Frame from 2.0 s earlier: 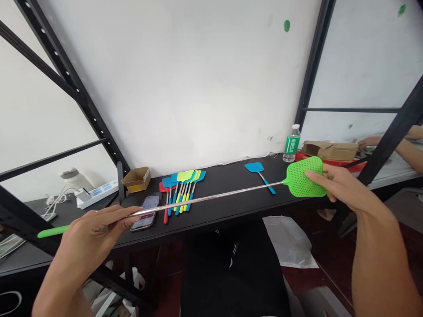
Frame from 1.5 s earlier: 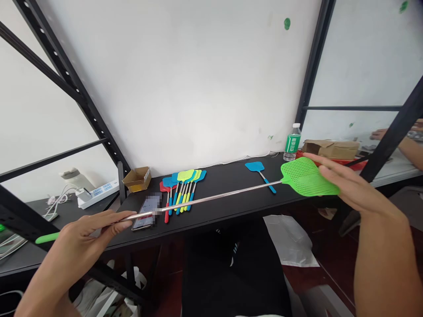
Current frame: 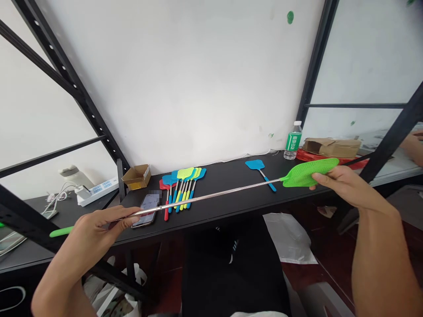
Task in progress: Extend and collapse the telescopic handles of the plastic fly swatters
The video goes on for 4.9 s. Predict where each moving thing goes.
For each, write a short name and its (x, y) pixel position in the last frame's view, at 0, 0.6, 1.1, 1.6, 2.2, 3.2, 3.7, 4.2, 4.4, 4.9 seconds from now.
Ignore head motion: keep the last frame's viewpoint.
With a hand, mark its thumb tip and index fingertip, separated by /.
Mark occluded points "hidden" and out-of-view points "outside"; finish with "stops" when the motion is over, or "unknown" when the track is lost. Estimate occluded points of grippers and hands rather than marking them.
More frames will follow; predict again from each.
green telescopic fly swatter: (204, 197) (201, 196) (202, 193) (204, 193) (203, 194) (201, 195) (207, 191) (207, 182) (204, 177) (211, 188)
left hand: (137, 219)/(141, 212) (149, 213)/(151, 208) (147, 213)/(145, 213) (149, 215)/(148, 215) (151, 212)/(150, 210) (156, 207)/(154, 204) (162, 206)/(159, 202) (149, 206)/(146, 203) (147, 205)/(147, 204) (155, 207)/(153, 208)
right hand: (310, 175)/(313, 188) (301, 173)/(291, 162) (311, 167)/(307, 149) (306, 169)/(300, 156) (300, 172)/(293, 169) (291, 172)/(288, 174) (294, 163)/(291, 157) (319, 155)/(311, 145) (312, 159)/(309, 146) (307, 160)/(302, 151)

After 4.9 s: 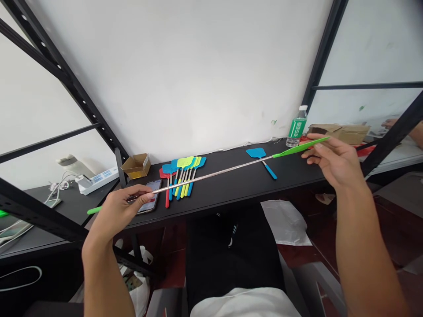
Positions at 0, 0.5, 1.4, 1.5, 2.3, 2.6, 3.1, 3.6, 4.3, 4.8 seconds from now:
green telescopic fly swatter: (210, 175) (210, 176) (208, 177) (208, 177) (198, 178) (192, 179) (192, 179) (193, 182) (188, 181) (194, 180)
left hand: (154, 195)/(152, 196) (155, 194)/(153, 195) (155, 194)/(154, 194) (155, 193)/(153, 193) (149, 191)/(144, 190) (145, 190)/(138, 191) (147, 192)/(143, 191) (149, 192)/(149, 204) (149, 191)/(148, 191) (154, 191)/(154, 200)
right hand: (313, 145)/(308, 136) (311, 145)/(312, 146) (309, 146)/(309, 146) (309, 146)/(309, 146) (297, 150)/(298, 153) (292, 151)/(291, 154) (288, 153)/(286, 152) (290, 152)/(286, 149) (282, 155)/(278, 153) (284, 153)/(283, 152)

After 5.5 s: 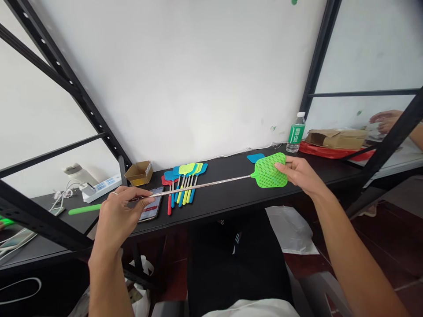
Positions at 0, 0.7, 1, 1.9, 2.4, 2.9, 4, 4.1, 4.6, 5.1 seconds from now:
green telescopic fly swatter: (185, 189) (191, 187) (181, 191) (188, 186) (181, 188) (195, 187) (208, 187) (221, 184) (228, 191) (224, 191)
left hand: (152, 197)/(150, 195) (158, 196)/(161, 195) (154, 196)/(155, 197) (156, 194)/(159, 195) (153, 195)/(154, 194) (158, 197)/(161, 199) (161, 198)/(159, 195) (150, 198)/(147, 197) (138, 211)/(133, 223) (136, 214)/(134, 216)
right hand: (275, 164)/(270, 164) (276, 163)/(275, 163) (268, 170)/(265, 168) (273, 164)/(269, 162) (266, 171)/(263, 168) (274, 171)/(271, 172) (288, 160)/(283, 158) (301, 159)/(297, 156) (319, 159)/(315, 157) (315, 159)/(310, 158)

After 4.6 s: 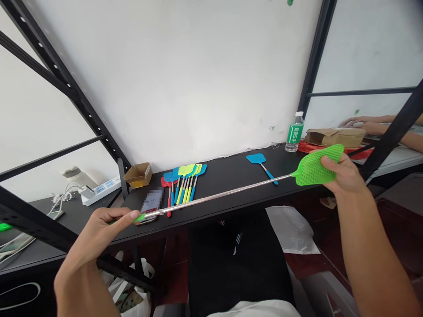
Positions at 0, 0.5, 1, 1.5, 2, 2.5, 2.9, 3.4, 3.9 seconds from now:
left hand: (138, 213)/(133, 226) (135, 217)/(133, 219) (135, 218)/(134, 220) (135, 218)/(135, 219) (134, 218)/(133, 220) (134, 218)/(134, 219) (145, 222)/(150, 219) (159, 225)/(167, 220) (157, 224)/(163, 223)
right hand: (319, 158)/(315, 156) (314, 158)/(310, 157) (313, 158)/(308, 157) (313, 158)/(307, 157) (310, 159)/(305, 157) (309, 160)/(305, 160) (309, 159)/(303, 158) (314, 159)/(307, 158) (311, 161)/(308, 161)

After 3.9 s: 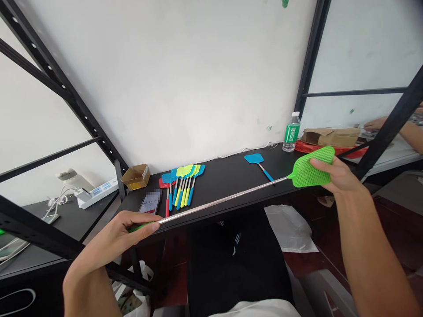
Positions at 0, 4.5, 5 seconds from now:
green telescopic fly swatter: (231, 197) (214, 204) (221, 199)
left hand: (156, 226)/(162, 225) (144, 238)/(153, 230) unknown
right hand: (309, 160)/(306, 160) (280, 162)/(266, 159) (291, 175)/(278, 160)

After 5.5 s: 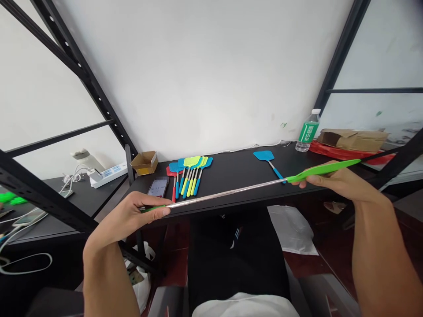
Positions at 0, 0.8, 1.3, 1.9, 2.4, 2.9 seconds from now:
left hand: (167, 212)/(173, 209) (169, 210)/(174, 206) (157, 209)/(138, 228) (162, 216)/(168, 218) (163, 214)/(171, 209) (166, 216)/(172, 209)
right hand: (303, 178)/(301, 185) (305, 176)/(298, 168) (322, 179)/(306, 158) (304, 187)/(295, 183) (296, 183)/(290, 178) (295, 186)/(285, 177)

